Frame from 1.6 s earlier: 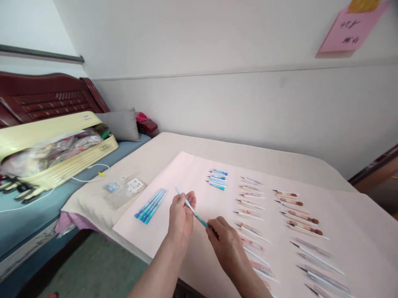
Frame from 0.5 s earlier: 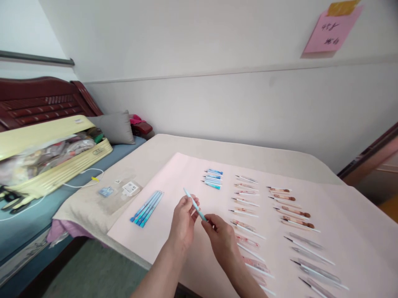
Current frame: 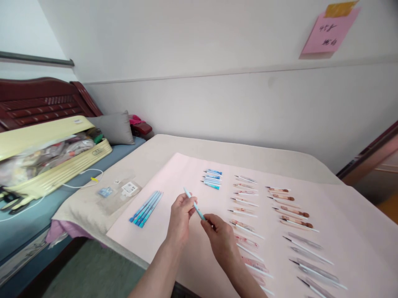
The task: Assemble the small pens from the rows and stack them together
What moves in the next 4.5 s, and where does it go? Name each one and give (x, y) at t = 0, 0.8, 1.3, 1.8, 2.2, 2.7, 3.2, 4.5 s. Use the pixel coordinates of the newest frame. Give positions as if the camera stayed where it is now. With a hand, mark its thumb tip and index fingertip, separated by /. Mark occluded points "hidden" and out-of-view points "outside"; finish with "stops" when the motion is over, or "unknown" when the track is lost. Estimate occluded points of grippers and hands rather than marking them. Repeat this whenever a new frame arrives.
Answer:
light blue and teal pen: (197, 209) (195, 210) (197, 212) (201, 210) (202, 212) (194, 209) (171, 210) (146, 220)
left hand: (194, 197)/(194, 196) (195, 198)/(195, 198) (195, 199)/(194, 197) (200, 202)/(199, 198) (201, 202)/(201, 196) (189, 195)/(189, 190) (175, 196)/(175, 191) (163, 202)/(163, 202)
right hand: (204, 220)/(200, 220) (201, 220)/(200, 227) (202, 218)/(199, 224) (204, 214)/(203, 227) (208, 213)/(203, 223) (211, 212)/(201, 217) (199, 225)/(198, 221) (201, 226)/(198, 226)

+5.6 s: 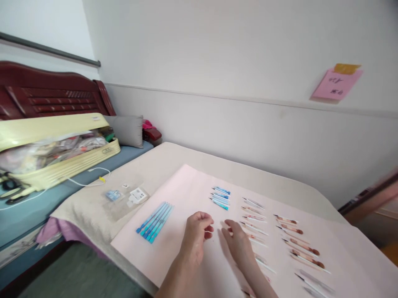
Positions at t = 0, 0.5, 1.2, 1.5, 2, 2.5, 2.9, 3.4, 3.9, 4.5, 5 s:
teal pen barrel: (221, 205) (217, 207) (197, 225) (197, 227) (198, 228) (208, 237) (218, 244) (220, 246) (221, 248) (221, 247) (206, 232)
left hand: (213, 220)/(212, 220) (206, 214)/(204, 213) (199, 217)/(200, 219) (194, 213)/(196, 215) (196, 211)/(198, 213) (209, 217)/(213, 221) (223, 228)/(227, 235) (227, 230)/(229, 234) (228, 232)/(229, 238) (227, 231)/(230, 236) (209, 215)/(212, 216)
right hand: (226, 228)/(224, 221) (221, 209)/(221, 208) (201, 228)/(202, 235) (214, 207)/(213, 211) (209, 200)/(210, 203) (226, 228)/(227, 230) (232, 229)/(228, 227) (237, 229)/(237, 228) (231, 231)/(229, 232) (236, 227)/(230, 230) (232, 224)/(229, 226)

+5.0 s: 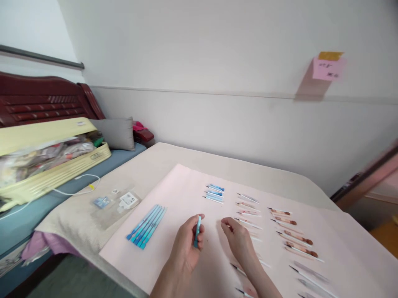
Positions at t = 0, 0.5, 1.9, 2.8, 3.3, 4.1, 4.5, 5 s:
teal pen barrel: (197, 233) (190, 226) (189, 236) (185, 234) (182, 235) (189, 239) stops
pale blue pen front tube: (214, 197) (214, 197) (208, 202) (188, 212) (185, 213) (190, 215) (190, 217) (188, 215)
white pen refill with dark tip: (213, 200) (213, 200) (207, 207) (204, 207) (203, 233) (208, 238) (208, 238) (211, 236)
left hand: (199, 215)/(203, 215) (190, 211)/(193, 211) (191, 212)/(192, 214) (187, 208)/(186, 213) (184, 209)/(182, 214) (194, 213)/(192, 218) (193, 213)/(191, 219) (191, 213)/(188, 218)
right hand: (224, 222)/(221, 224) (220, 203)/(219, 202) (211, 202)/(213, 207) (212, 212)/(210, 215) (212, 246)/(214, 254) (221, 251)/(221, 258) (223, 252)/(222, 259) (226, 249)/(226, 256)

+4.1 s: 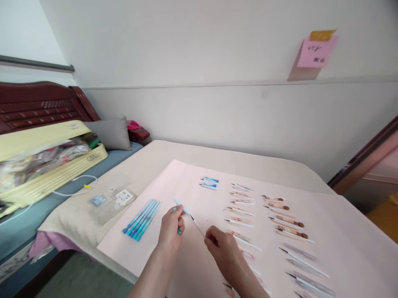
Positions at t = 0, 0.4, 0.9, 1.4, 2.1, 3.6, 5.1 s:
teal pen barrel: (179, 229) (179, 229) (178, 228) (175, 225) (176, 223) (177, 218) (177, 220)
white pen refill with dark tip: (198, 228) (199, 227) (201, 226) (231, 211) (217, 210) (224, 213) (213, 219)
right hand: (209, 238)/(208, 245) (211, 239)/(210, 245) (214, 237)/(214, 243) (229, 214)/(231, 210) (217, 218)/(218, 217) (229, 209)/(224, 212) (202, 216)/(203, 221)

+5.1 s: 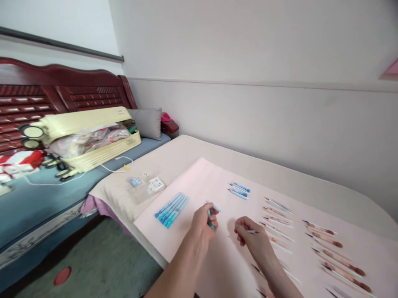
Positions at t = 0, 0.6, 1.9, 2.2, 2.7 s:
teal pen barrel: (210, 221) (222, 237) (213, 229) (212, 227) (216, 234)
pale blue pen front tube: (213, 207) (231, 217) (217, 210) (216, 210) (221, 211)
white pen refill with dark tip: (250, 231) (267, 240) (238, 220) (235, 226) (233, 224)
left hand: (213, 204)/(212, 207) (232, 215)/(229, 218) (218, 209)/(215, 211) (216, 207)/(214, 210) (224, 210)/(222, 216)
right hand: (237, 224)/(238, 230) (243, 227)/(244, 232) (248, 233)/(246, 244) (246, 235)/(244, 245) (245, 236)/(241, 239)

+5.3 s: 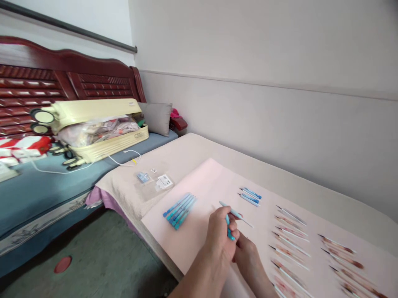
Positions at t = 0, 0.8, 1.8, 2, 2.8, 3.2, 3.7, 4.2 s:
teal pen barrel: (229, 230) (235, 238) (239, 240) (245, 245) (246, 244) (253, 254) (250, 250) (265, 246)
pale blue pen front tube: (230, 210) (239, 221) (241, 222) (246, 227) (242, 220) (237, 215) (241, 218) (233, 213)
white pen refill with dark tip: (245, 221) (255, 235) (252, 231) (257, 235) (255, 232) (250, 225) (253, 229) (246, 226)
left hand: (231, 207)/(234, 212) (241, 220)/(240, 223) (242, 221)/(243, 223) (247, 225)/(253, 230) (241, 218)/(244, 221) (235, 213)/(237, 215) (239, 215)/(240, 217) (233, 211)/(232, 213)
right hand: (226, 232)/(230, 243) (272, 247)/(269, 247) (258, 251)/(256, 250) (255, 249)/(256, 254) (256, 257)/(258, 267) (264, 268)/(269, 282) (259, 261)/(262, 274) (275, 260)/(273, 267)

